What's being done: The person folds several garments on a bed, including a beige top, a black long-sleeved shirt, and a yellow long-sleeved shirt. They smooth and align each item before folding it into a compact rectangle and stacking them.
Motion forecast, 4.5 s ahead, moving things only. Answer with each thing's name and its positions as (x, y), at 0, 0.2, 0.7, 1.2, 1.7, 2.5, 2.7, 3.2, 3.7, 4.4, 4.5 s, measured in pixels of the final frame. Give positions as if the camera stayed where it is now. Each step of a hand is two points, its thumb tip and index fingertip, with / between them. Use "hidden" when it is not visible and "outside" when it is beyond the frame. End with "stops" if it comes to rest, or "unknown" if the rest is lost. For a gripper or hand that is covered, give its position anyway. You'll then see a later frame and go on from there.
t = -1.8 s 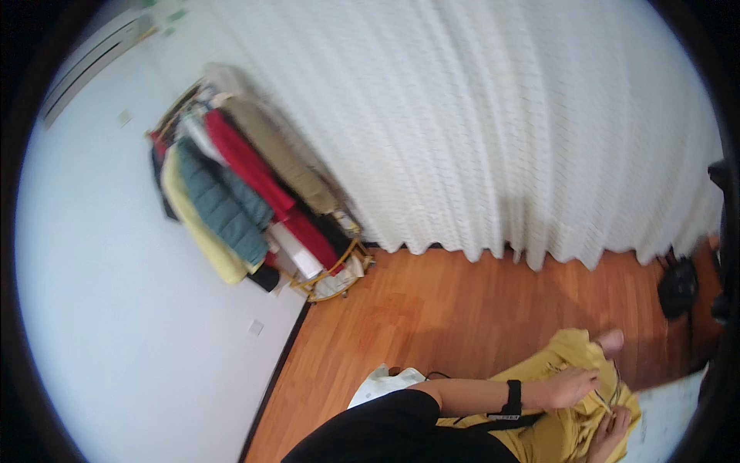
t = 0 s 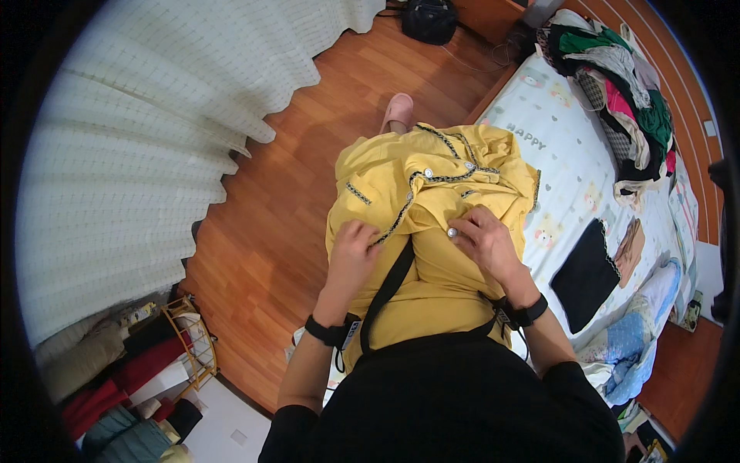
yellow long-sleeved buttoned shirt: (430, 183) (432, 182) (435, 180) (444, 180) (449, 183) (442, 189) (434, 187) (441, 179) (481, 184) (571, 226) (601, 229)
left hand: (379, 247)/(375, 234) (382, 239)/(378, 230) (390, 223)/(391, 223) (426, 231)/(423, 221) (421, 233)/(419, 230) (389, 198)/(391, 206) (375, 139)/(369, 135) (366, 121)/(364, 124) (378, 130)/(376, 125) (381, 84)/outside (409, 63)/(538, 11)
right hand: (459, 239)/(457, 225) (458, 241)/(455, 228) (453, 236)/(448, 228) (434, 228)/(436, 224) (432, 233)/(434, 227) (484, 174)/(481, 174) (466, 164)/(473, 163) (531, 134)/(529, 134) (574, 99)/(574, 90) (666, 159)/(666, 101) unknown

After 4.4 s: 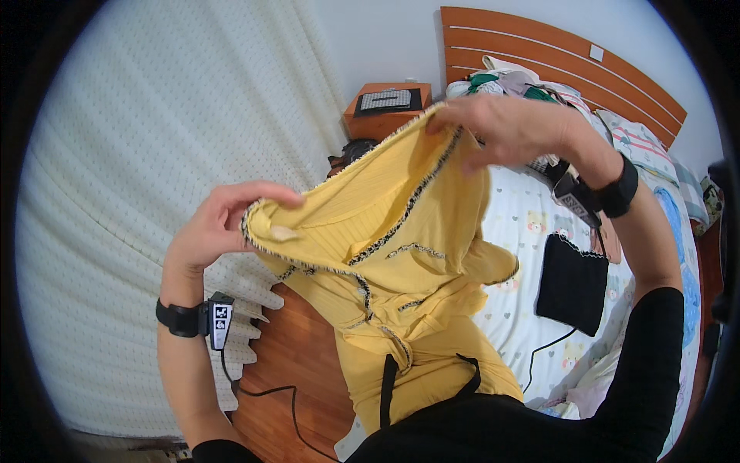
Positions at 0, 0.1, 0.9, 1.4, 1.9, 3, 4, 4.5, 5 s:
yellow long-sleeved buttoned shirt: (387, 260) (397, 250) (357, 262) (369, 282) (381, 281) (402, 251) (434, 164) (498, 150) (526, 151)
folded black shirt with white trim: (571, 284) (571, 284) (571, 284) (565, 283) (585, 299) (593, 301) stops
left hand: (267, 251)/(293, 197) (270, 243)/(298, 199) (194, 212)/(196, 201) (241, 230)/(251, 215) (262, 208)/(275, 196) (240, 224)/(244, 201) (233, 124)/(241, 75) (292, 42)/(300, 12) (346, 160)/(346, 157)
right hand: (466, 162)/(437, 130) (456, 124)/(429, 97) (552, 213)/(546, 211) (579, 286)/(597, 275) (606, 304)/(617, 298) (456, 208)/(447, 200) (492, 5)/(483, 10) outside outside

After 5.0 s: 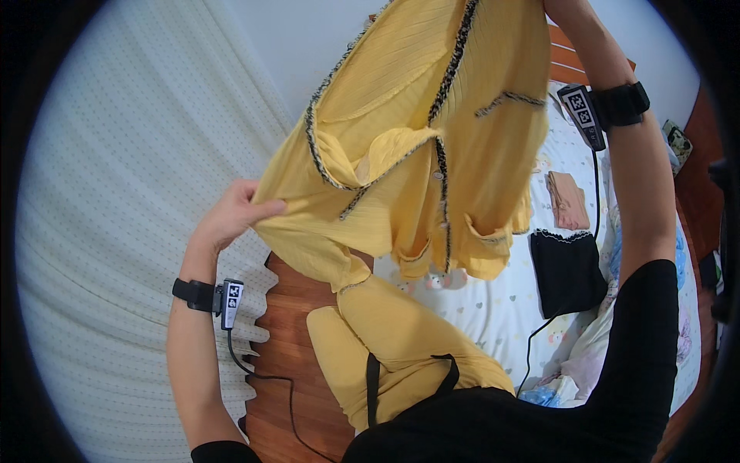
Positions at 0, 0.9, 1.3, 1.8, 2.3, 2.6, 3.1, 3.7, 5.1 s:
yellow long-sleeved buttoned shirt: (416, 150) (414, 136) (415, 102) (418, 163) (443, 242) (453, 243) (450, 240) (452, 245) (451, 247)
left hand: (276, 193)/(278, 189) (296, 92)/(296, 95) (288, 126)/(290, 125) (248, 124)/(260, 123) (367, 184)/(362, 187) (390, 206)/(396, 195) (430, 222)/(432, 220) (446, 224)/(443, 224) (403, 189)/(400, 188)
right hand: outside (500, 13)/(504, 15) (575, 32)/(568, 29) (570, 3)/(566, 4) (496, 141)/(501, 141) (474, 188)/(473, 184) (457, 220)/(455, 216) (452, 221)/(451, 219) (489, 180)/(491, 179)

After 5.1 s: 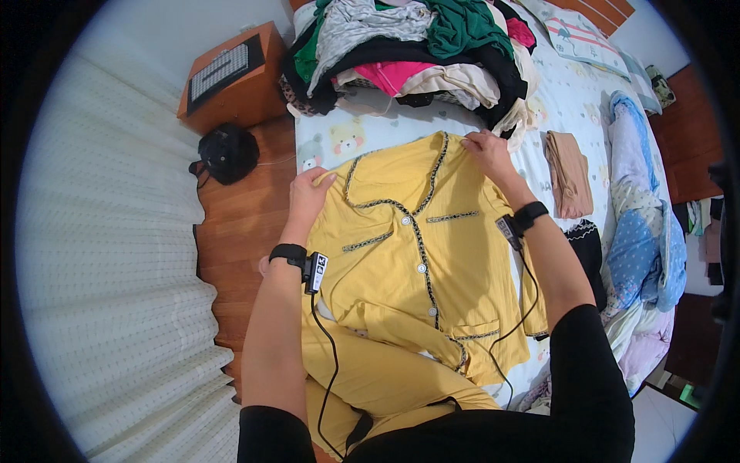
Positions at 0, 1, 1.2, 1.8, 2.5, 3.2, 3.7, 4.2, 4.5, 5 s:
yellow long-sleeved buttoned shirt: (414, 243) (107, 228) (345, 269) (403, 224) (405, 234) stops

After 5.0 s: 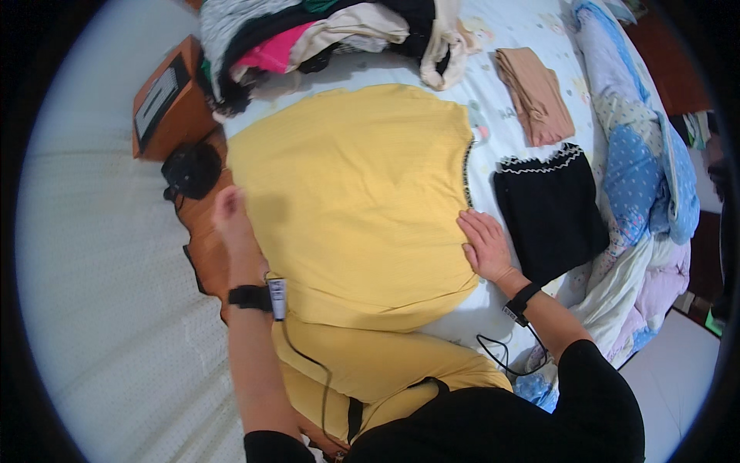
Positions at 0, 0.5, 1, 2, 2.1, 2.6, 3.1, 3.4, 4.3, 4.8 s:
left hand: (241, 194)/(239, 191) (181, 253)/(176, 241) (407, 162)/(409, 156) (169, 258)/(166, 253) (166, 261)/(161, 254) (307, 212)/(306, 211) (382, 197)/(383, 194) (327, 192)/(323, 188) (318, 260)/(318, 255) (435, 270)/(434, 270)

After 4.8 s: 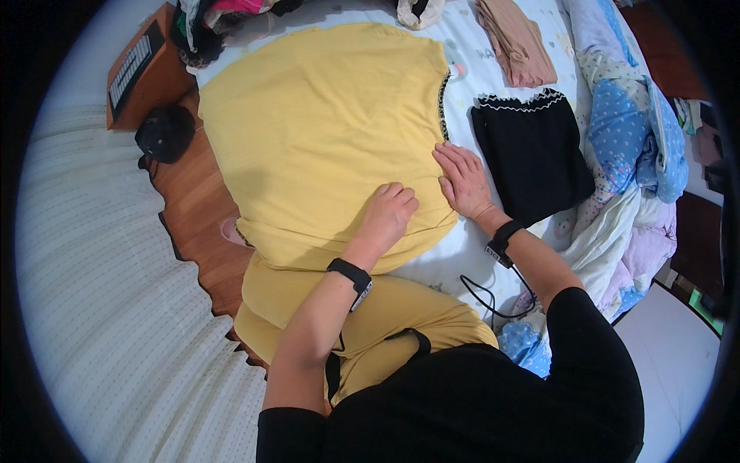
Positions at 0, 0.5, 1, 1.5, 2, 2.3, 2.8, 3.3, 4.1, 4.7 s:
yellow long-sleeved buttoned shirt: (333, 145) (333, 145) (335, 142) (315, 151) (341, 110) (325, 119) (328, 108) (352, 109) (331, 114) (333, 116)
left hand: (412, 207)/(411, 207) (151, 238)/(155, 242) (260, 222)/(250, 215) (240, 334)/(239, 311) (251, 223)/(249, 221) (276, 238)/(271, 224) (231, 194)/(232, 187) (253, 172)/(240, 149) (210, 80)/(213, 69) (198, 207)/(219, 184)

